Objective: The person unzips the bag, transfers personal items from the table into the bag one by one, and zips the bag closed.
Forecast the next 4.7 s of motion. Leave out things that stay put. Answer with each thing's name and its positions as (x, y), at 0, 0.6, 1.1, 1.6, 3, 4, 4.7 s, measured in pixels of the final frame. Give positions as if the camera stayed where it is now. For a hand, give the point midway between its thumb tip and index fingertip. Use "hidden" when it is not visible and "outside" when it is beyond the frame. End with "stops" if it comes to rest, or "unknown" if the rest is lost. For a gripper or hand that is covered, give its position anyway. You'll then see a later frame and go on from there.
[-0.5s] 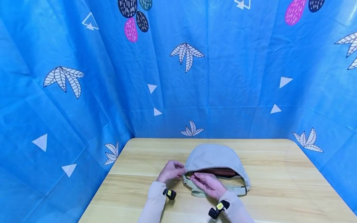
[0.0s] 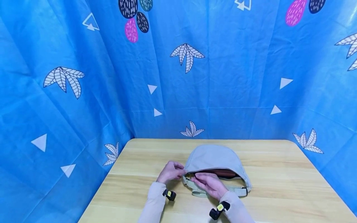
right hand: (193, 176) (195, 177) (195, 177) (197, 176) (199, 176) stops

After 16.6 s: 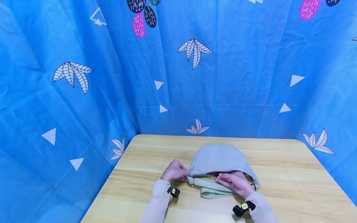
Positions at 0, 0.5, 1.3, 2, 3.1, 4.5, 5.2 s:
right hand: (217, 176) (219, 177) (226, 177) (233, 175) (230, 173) (233, 174) (234, 174)

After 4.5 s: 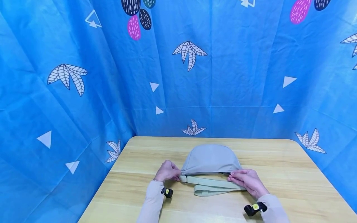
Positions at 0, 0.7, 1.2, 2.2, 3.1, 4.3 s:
right hand: (229, 175) (230, 174) (231, 175) (232, 175) (237, 175) (242, 175)

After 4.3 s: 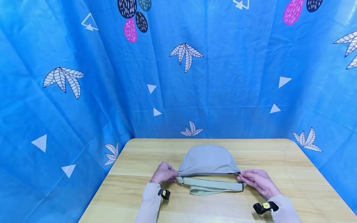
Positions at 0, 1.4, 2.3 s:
right hand: (240, 175) (246, 174) (252, 175)

